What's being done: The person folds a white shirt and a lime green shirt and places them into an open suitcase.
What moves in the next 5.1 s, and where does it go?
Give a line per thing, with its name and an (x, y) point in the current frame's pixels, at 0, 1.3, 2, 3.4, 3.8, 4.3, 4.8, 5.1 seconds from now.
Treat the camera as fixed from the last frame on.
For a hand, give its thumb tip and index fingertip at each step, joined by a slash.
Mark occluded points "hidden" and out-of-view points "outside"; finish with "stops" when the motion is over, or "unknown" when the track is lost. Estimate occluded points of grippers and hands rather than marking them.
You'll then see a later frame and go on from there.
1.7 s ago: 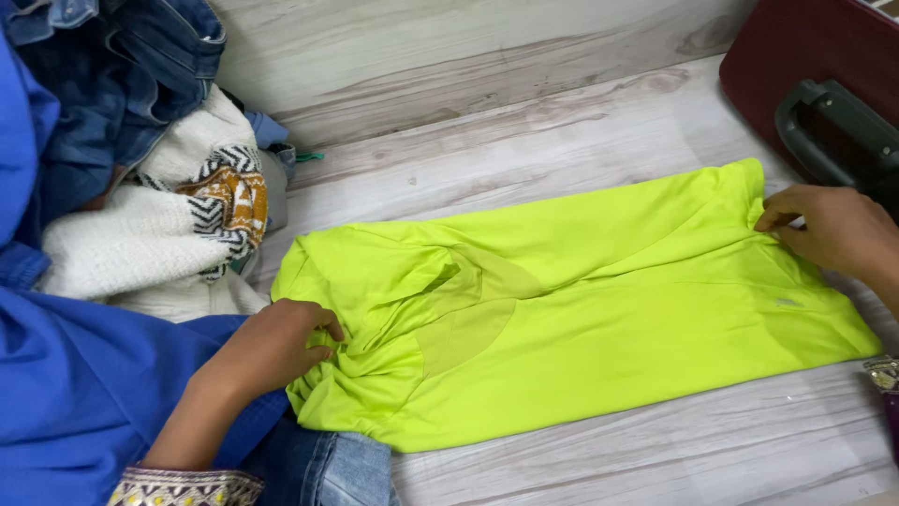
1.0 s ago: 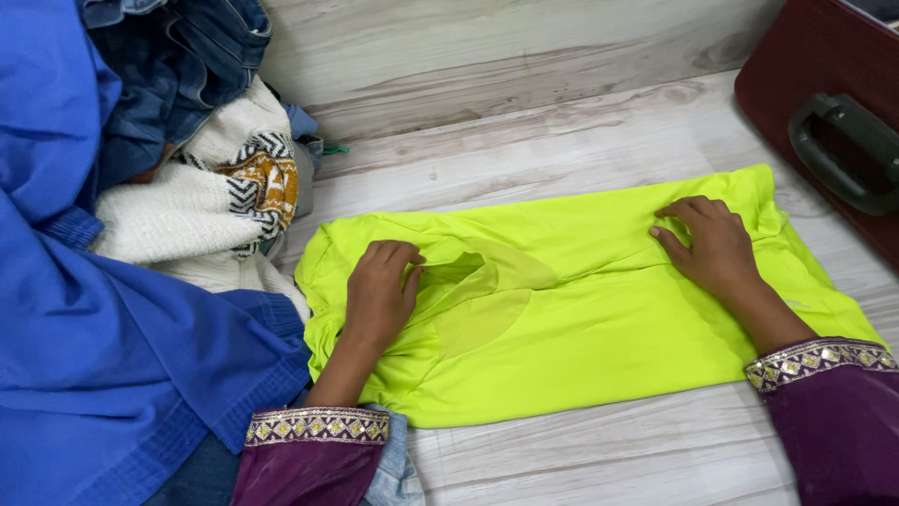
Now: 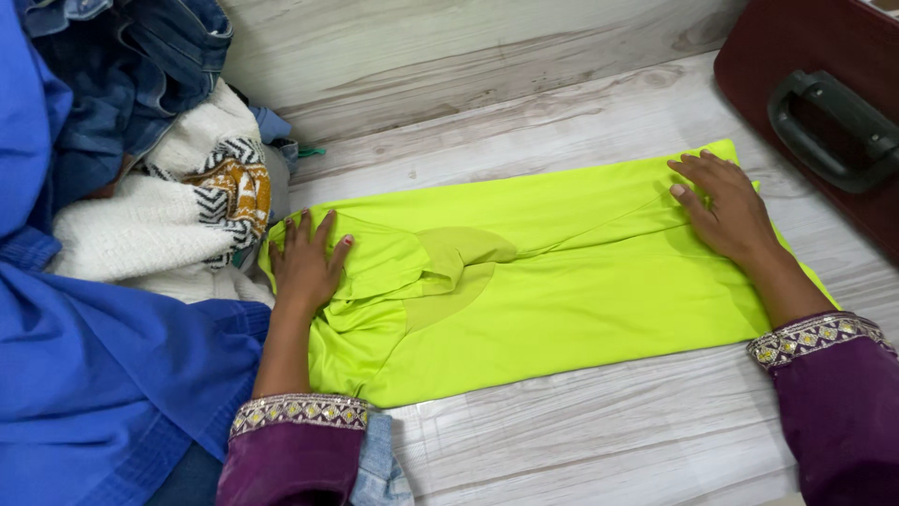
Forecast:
lime green shirt: (541, 278) (538, 274) (547, 237) (568, 244) (566, 245) (563, 247) (550, 256) (503, 264)
left hand: (352, 238)/(333, 209) (451, 247)/(441, 235) (500, 246)/(468, 200) (314, 243)/(308, 219) (343, 248)/(344, 244) (506, 276)/(482, 222) (532, 290)/(496, 229) (499, 234)/(526, 239)
right hand: (678, 190)/(675, 165) (768, 187)/(765, 186) (664, 218)/(688, 164) (687, 212)/(713, 163) (706, 189)/(725, 180) (762, 188)/(814, 205) (740, 203)/(760, 197) (656, 186)/(671, 145)

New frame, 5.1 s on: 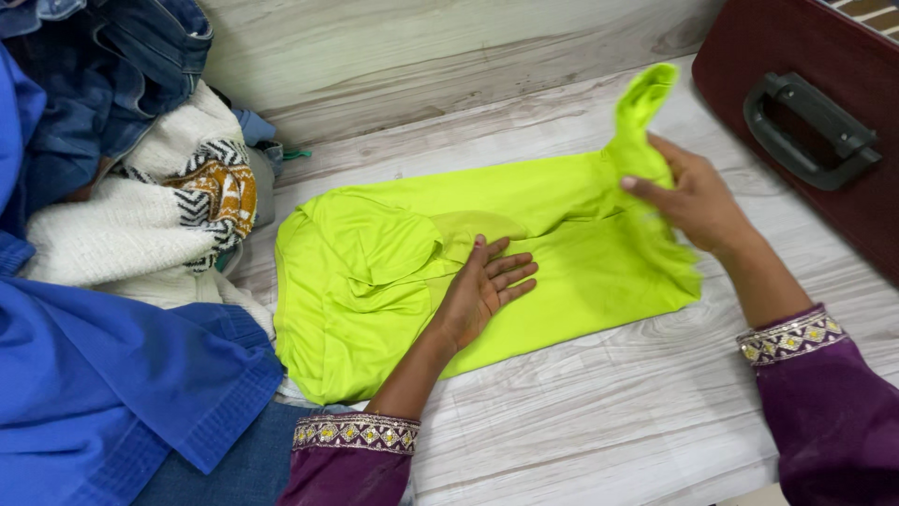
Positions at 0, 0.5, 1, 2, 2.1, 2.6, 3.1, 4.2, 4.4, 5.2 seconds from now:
lime green shirt: (485, 267) (459, 271) (462, 271) (516, 256) (520, 258) (520, 257) (521, 256) (517, 260) (515, 262) (485, 269)
left hand: (479, 238)/(507, 242) (525, 287)/(487, 236) (508, 307)/(483, 218) (534, 302)/(507, 246) (536, 303)/(509, 247) (540, 302)/(512, 247) (540, 302)/(511, 248) (547, 304)/(501, 234) (587, 336)/(552, 258) (363, 249)/(403, 258)
right hand: (629, 187)/(642, 146) (585, 236)/(588, 203) (588, 229)/(602, 196) (539, 258)/(562, 221) (551, 247)/(566, 220) (545, 242)/(541, 237) (506, 183)/(528, 163) (648, 206)/(689, 186) (645, 223)/(653, 218) (489, 214)/(466, 181)

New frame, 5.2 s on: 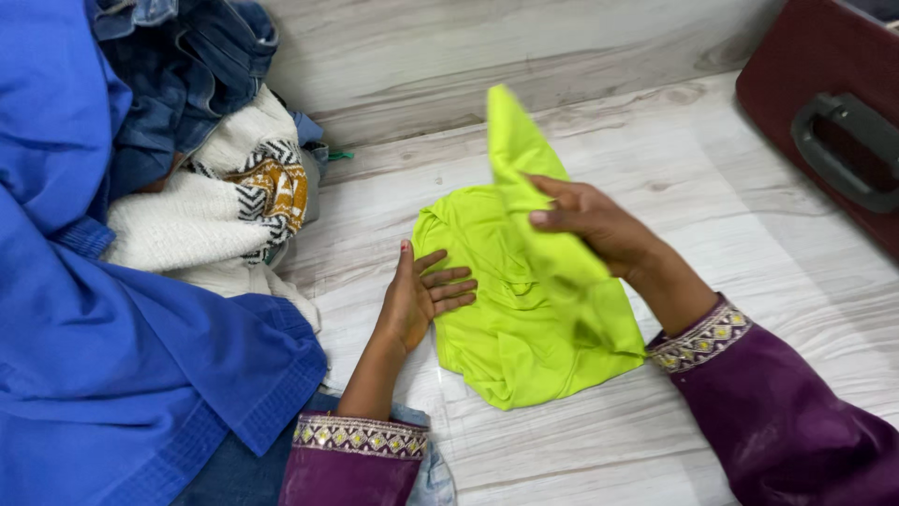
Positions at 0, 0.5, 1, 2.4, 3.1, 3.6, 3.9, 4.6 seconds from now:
lime green shirt: (531, 274) (524, 289) (508, 302) (523, 296) (526, 302) (580, 154) (556, 282) (560, 290)
left hand: (409, 247)/(444, 259) (464, 289)/(430, 241) (466, 327)/(432, 250) (503, 297)/(459, 245) (570, 351)/(537, 284) (436, 261)/(464, 251) (428, 262)/(427, 256) (431, 270)/(423, 247)
right hand: (540, 221)/(516, 186) (536, 268)/(530, 220) (539, 359)/(531, 307) (551, 283)/(553, 228) (557, 268)/(556, 259) (579, 134)/(547, 97) (581, 327)/(548, 288) (643, 236)/(659, 220)

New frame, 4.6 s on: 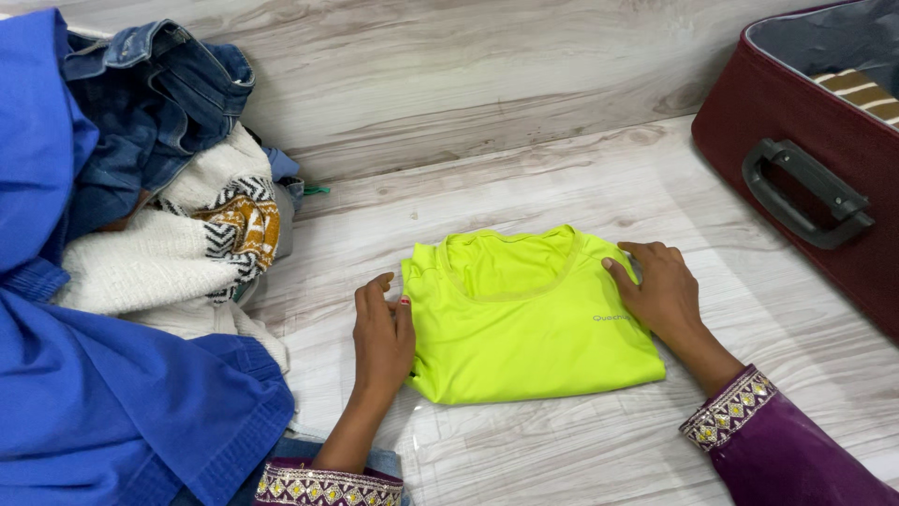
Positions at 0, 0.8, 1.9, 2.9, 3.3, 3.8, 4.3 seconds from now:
lime green shirt: (531, 320) (530, 317) (526, 315) (515, 317) (499, 319) (735, 270) outside
left hand: (403, 303)/(395, 279) (410, 248)/(409, 251) (438, 399)/(453, 281) (440, 314)/(411, 317) (439, 316)/(410, 253) (650, 302)/(635, 194) outside
right hand: (609, 267)/(623, 250) (613, 245)/(617, 239) (576, 331)/(561, 264) (564, 312)/(608, 295) (571, 304)/(582, 272) (848, 225)/(801, 185) outside

